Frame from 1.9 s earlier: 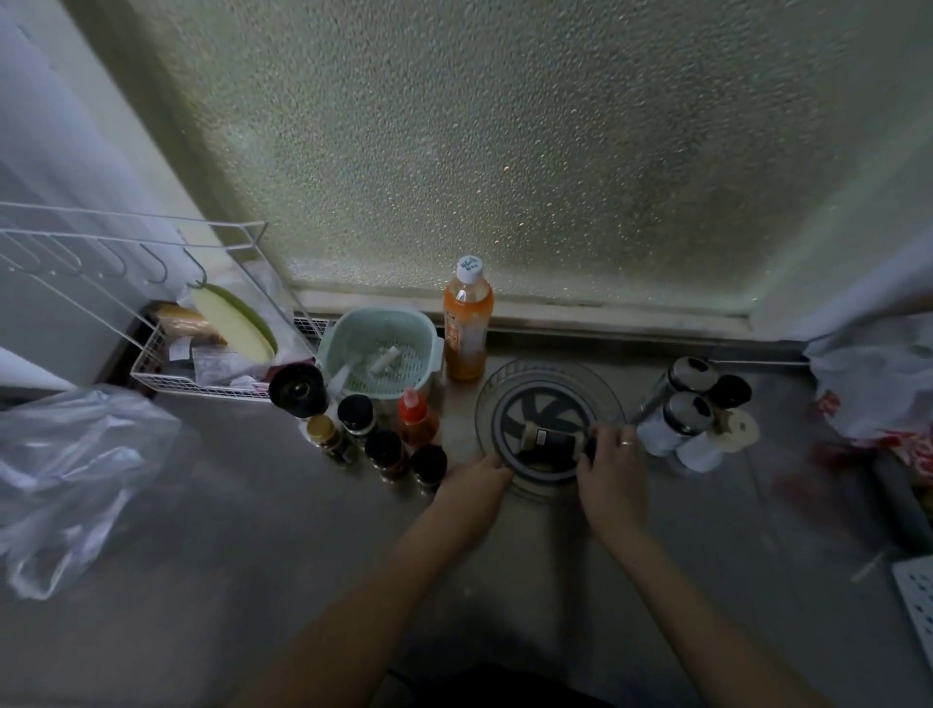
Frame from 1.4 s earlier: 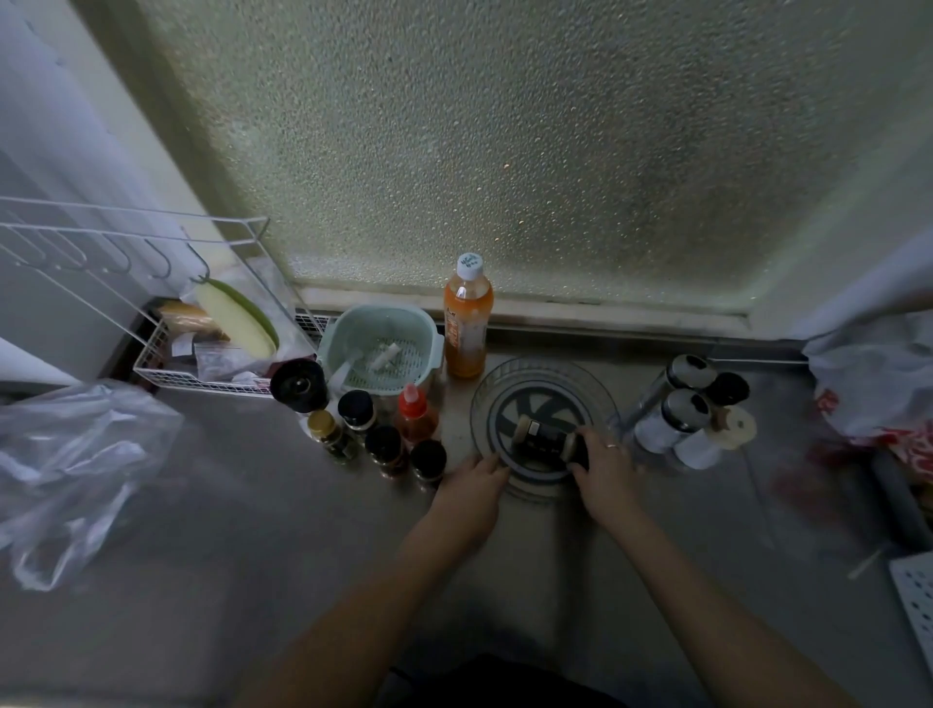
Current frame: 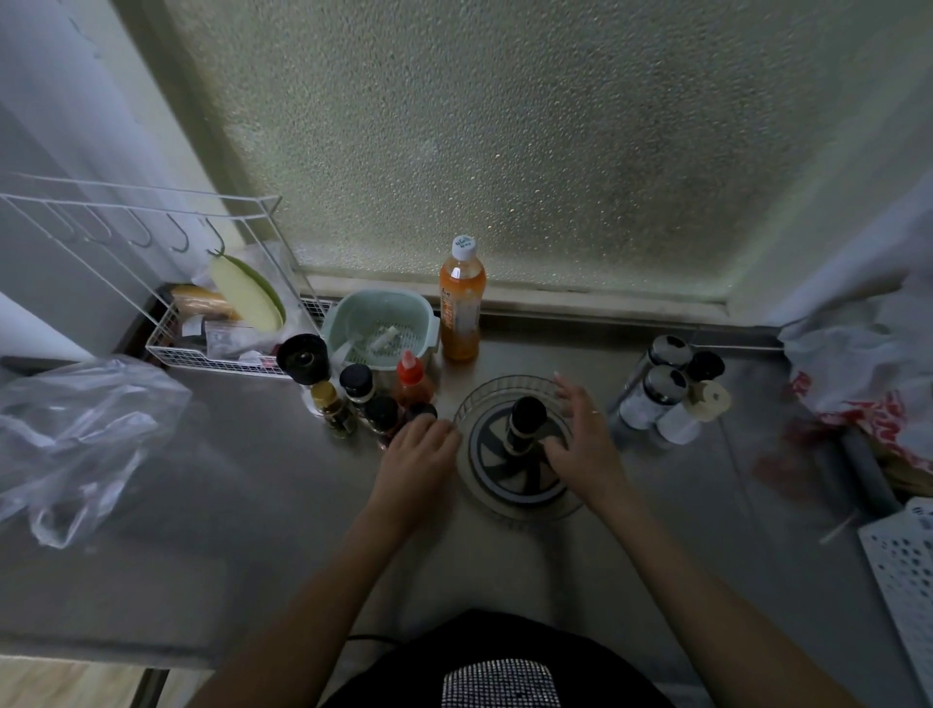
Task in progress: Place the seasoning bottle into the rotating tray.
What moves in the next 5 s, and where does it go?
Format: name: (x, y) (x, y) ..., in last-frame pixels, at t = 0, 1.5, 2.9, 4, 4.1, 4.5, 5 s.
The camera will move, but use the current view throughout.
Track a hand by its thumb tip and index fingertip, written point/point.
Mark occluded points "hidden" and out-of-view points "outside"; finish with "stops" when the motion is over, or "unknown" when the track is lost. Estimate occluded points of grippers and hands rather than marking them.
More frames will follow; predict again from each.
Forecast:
small black-capped spice jar: (421, 415) (533, 451) hidden (539, 452) stops
small black-capped jar of orange spice: (383, 419) (474, 416) hidden (494, 441) stops
black-capped glass spice jar: (360, 390) (360, 390) (357, 395) (560, 353) (562, 368) (557, 404) (555, 402)
small yellow-capped bottle: (332, 407) (332, 407) hidden (434, 416) (449, 410) (463, 412) (479, 408)
left hand: (447, 472)/(457, 445) (487, 429)/(478, 392) (332, 418)/(322, 387) (449, 416)/(431, 399) (463, 413)/(447, 398) (476, 415)/(469, 393) (475, 416)/(486, 386)
right hand: (547, 437)/(554, 375) (516, 461)/(519, 415) (369, 380)/(346, 347) (554, 347)/(566, 318) (553, 369)/(559, 338) (550, 414)/(543, 385) (551, 413)/(545, 374)

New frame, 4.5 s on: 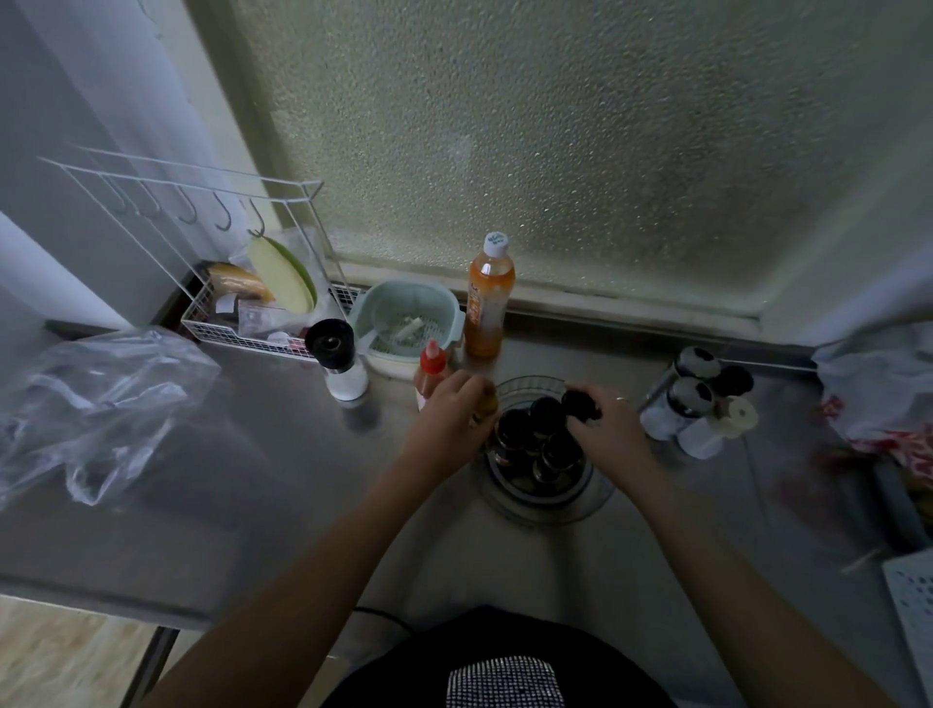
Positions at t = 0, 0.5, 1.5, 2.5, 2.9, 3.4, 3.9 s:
small yellow-capped bottle: (484, 407) (500, 405) hidden (512, 408) (512, 408) (512, 408) hidden
red-capped sauce bottle: (432, 374) (432, 374) (426, 386) (549, 372) (548, 374) (577, 370) (581, 369)
white grinder with black top: (337, 358) (337, 358) (338, 353) (482, 352) (501, 365) (539, 363) (542, 374)
left hand: (497, 411)/(491, 390) (495, 413)/(508, 384) (364, 363)/(312, 325) (505, 366)/(467, 327) (521, 385)/(496, 342) (545, 389)/(547, 344) (544, 394)/(549, 340)
right hand: (570, 417)/(565, 388) (571, 416)/(568, 376) (422, 362)/(423, 353) (558, 337)/(561, 341) (551, 346)/(541, 348) (585, 342)/(575, 344) (672, 369)/(679, 346)

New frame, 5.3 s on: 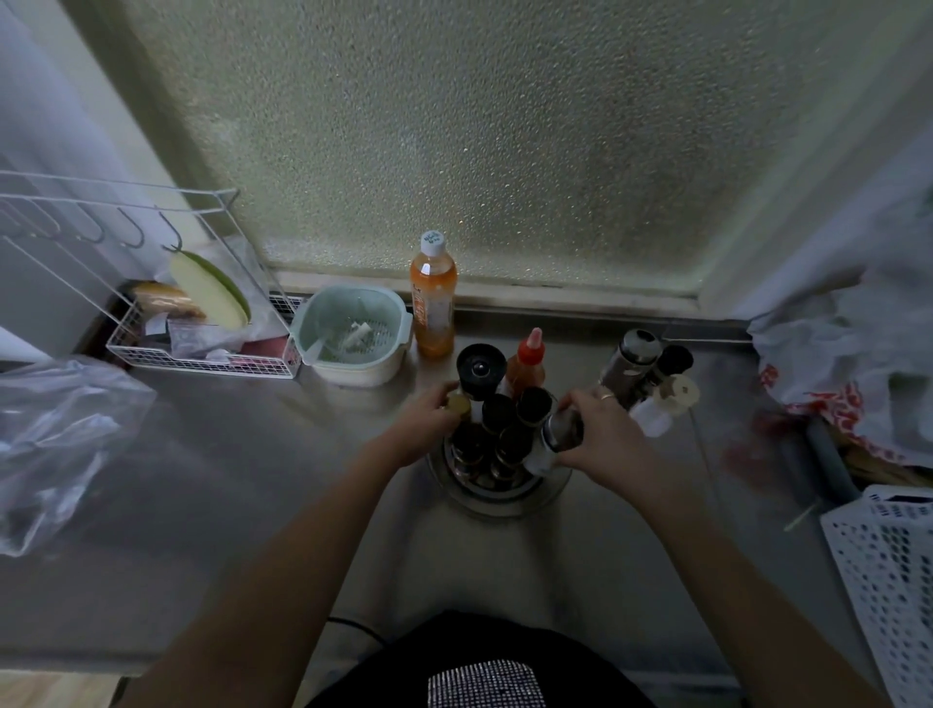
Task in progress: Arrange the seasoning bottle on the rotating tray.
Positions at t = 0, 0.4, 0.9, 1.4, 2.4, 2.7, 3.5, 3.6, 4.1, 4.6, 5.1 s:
small yellow-capped bottle: (458, 406) (459, 411) (457, 410) (453, 415) (452, 424) (458, 405) stops
steel-lidded shaker of dark seasoning: (628, 363) (628, 363) (628, 363) (628, 363) (628, 363) (628, 363) (603, 362) (601, 354) (549, 344) (405, 344) (409, 402)
white bottle with beige cap: (663, 406) (663, 406) (643, 414) (604, 383) (529, 480) (521, 478) stops
tall black-capped spice bottle: (668, 366) (668, 366) (668, 366) (668, 366) (668, 366) (668, 366) (668, 366) (668, 366) (580, 396) (564, 380) (557, 393)
left hand: (458, 417)/(461, 384) (463, 422)/(462, 389) (462, 414)/(454, 392) (443, 438)/(444, 419) (455, 457)/(444, 406) (453, 455)/(445, 407) (436, 424)/(438, 407) (430, 395)/(430, 379) (559, 380)/(545, 315) (449, 372)/(422, 347) (438, 432)/(419, 403)
right hand: (550, 459)/(559, 410) (564, 407)/(580, 379) (646, 401)/(667, 388) (601, 385)/(604, 348) (543, 493)/(523, 449) (552, 428)/(559, 400) (608, 382)/(605, 336) (604, 377)/(604, 326) (551, 377)/(526, 308) (552, 382)/(540, 350) (552, 376)/(545, 391)

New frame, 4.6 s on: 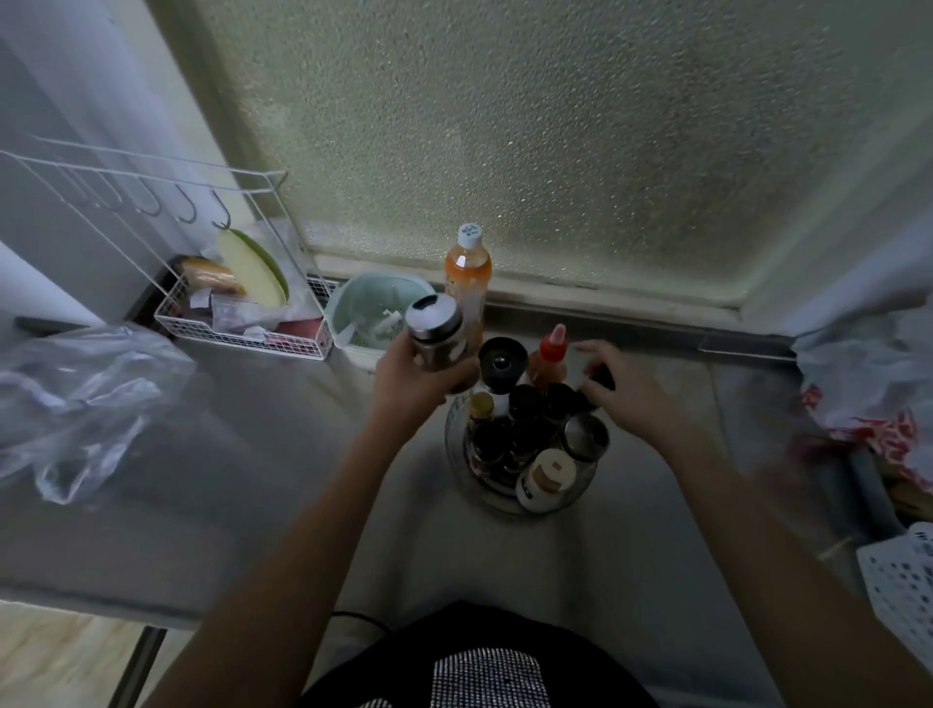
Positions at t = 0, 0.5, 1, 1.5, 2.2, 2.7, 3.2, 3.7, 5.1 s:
small black-capped spice jar: (526, 404) (526, 404) (526, 404) (526, 404) (526, 404) (518, 403) (512, 437) stops
small black-capped spice jar: (525, 444) (525, 444) (525, 444) (525, 444) (525, 444) (525, 444) (525, 444) (469, 517) (500, 497)
black-capped glass spice jar: (558, 404) (558, 404) (558, 404) (558, 404) (558, 404) (558, 404) (558, 404) (558, 404) (540, 431)
steel-lidded shaker of dark seasoning: (437, 333) (435, 390) (456, 407) (444, 398) (434, 382) (438, 371) (434, 368) (443, 378) (436, 388)
tall black-capped spice bottle: (595, 382) (586, 394) (590, 411) (588, 397) stops
left hand: (478, 364)/(453, 338) (461, 424)/(445, 393) (473, 441)/(465, 399) (461, 432)/(451, 388) (458, 418)/(447, 394) (465, 406)/(450, 385) (460, 402)/(442, 376) (468, 411)/(456, 381) (457, 417)/(447, 385)
right hand: (581, 384)/(571, 350) (581, 377)/(573, 392) (598, 381)/(585, 373) (564, 351)/(558, 351) (551, 370)/(558, 353) (501, 408)/(527, 365) (544, 393)/(543, 371) (469, 513)/(447, 480) (524, 443)/(535, 423)

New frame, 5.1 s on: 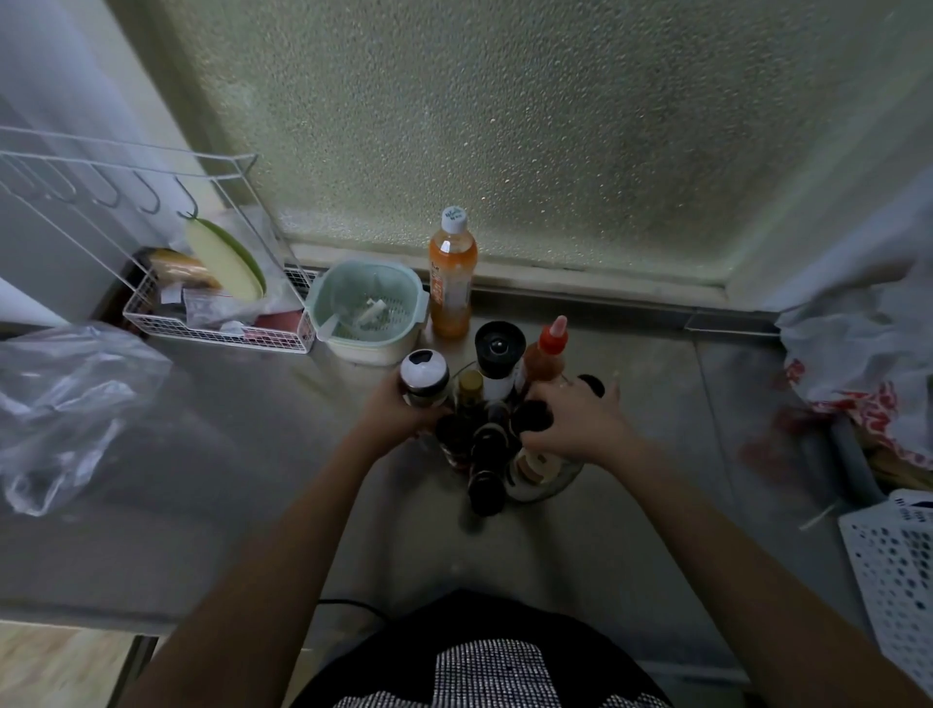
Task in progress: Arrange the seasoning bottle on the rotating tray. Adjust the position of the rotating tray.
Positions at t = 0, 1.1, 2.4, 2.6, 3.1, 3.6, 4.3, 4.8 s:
small black-capped spice jar: (485, 489) (485, 489) (499, 489) (503, 480) (460, 380) stops
small black-capped jar of orange spice: (453, 435) (460, 431) (467, 447) (467, 447) (467, 447) (467, 447) (455, 418) (411, 371)
steel-lidded shaker of white seasoning: (579, 429) (579, 429) (579, 429) (579, 429) (579, 429) (577, 428) (596, 402) (519, 283)
steel-lidded shaker of dark seasoning: (424, 380) (420, 383) (450, 410) (456, 407) (471, 399) (477, 362) stops
left hand: (447, 408)/(435, 376) (449, 403)/(438, 378) (468, 416)/(453, 383) (475, 415)/(460, 376) (479, 424)/(476, 385) (451, 420)/(433, 386) (454, 434)/(454, 412) (444, 401)/(429, 389)
right hand: (516, 431)/(526, 410) (447, 452)/(466, 398) (501, 503)/(492, 459) (491, 467)/(499, 439) (600, 385)/(601, 366) (556, 461)/(554, 410) (584, 423)/(598, 367) (529, 319)/(545, 263)

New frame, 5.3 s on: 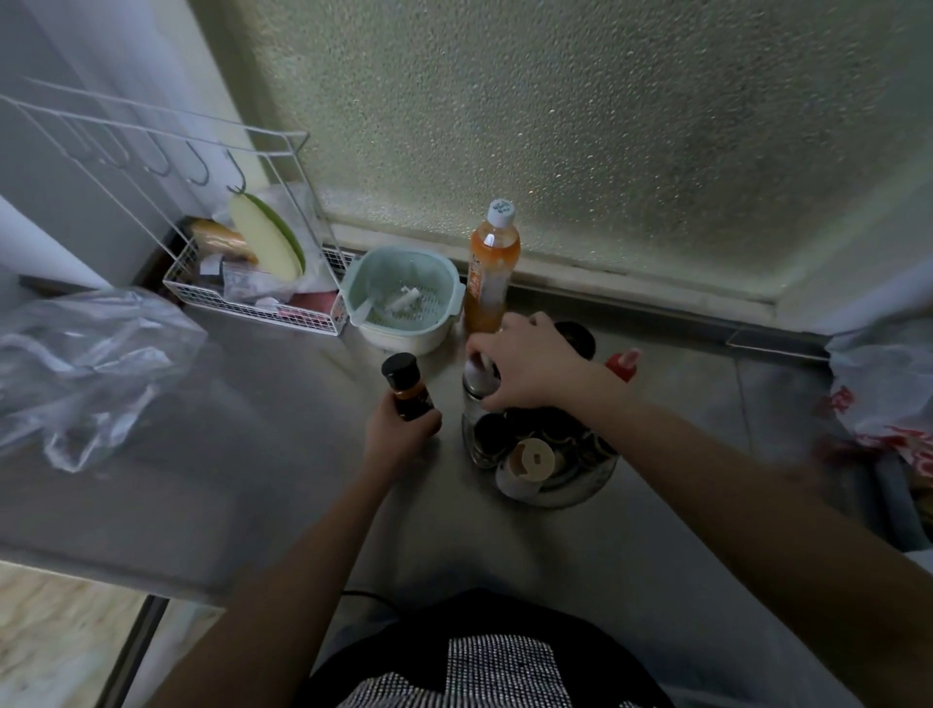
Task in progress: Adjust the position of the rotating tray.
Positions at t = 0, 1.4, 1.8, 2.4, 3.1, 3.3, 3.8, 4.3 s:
small black-capped jar of orange spice: (410, 391) (448, 377) (462, 371) (466, 377) (459, 381) (462, 387) (491, 403) (505, 460)
steel-lidded shaker of white seasoning: (483, 380) (533, 369) (533, 369) (533, 369) (533, 369) (533, 369) hidden hidden
white bottle with beige cap: (526, 467) (526, 467) (526, 467) (526, 467) (490, 440) (490, 443) (533, 337) (482, 383)
left hand: (437, 418)/(424, 406) (465, 409)/(459, 387) (475, 403)/(476, 379) (480, 406)/(475, 381) (468, 414)/(474, 395) (468, 419)/(479, 398) (486, 436)/(499, 405) (511, 476)/(509, 450)
right hand: (479, 403)/(473, 361) (590, 462)/(606, 470) (567, 489)/(576, 511) (590, 420)/(590, 402) (499, 428)/(479, 396) (501, 421)/(494, 401) (524, 347)/(542, 296) (486, 362)/(474, 347)

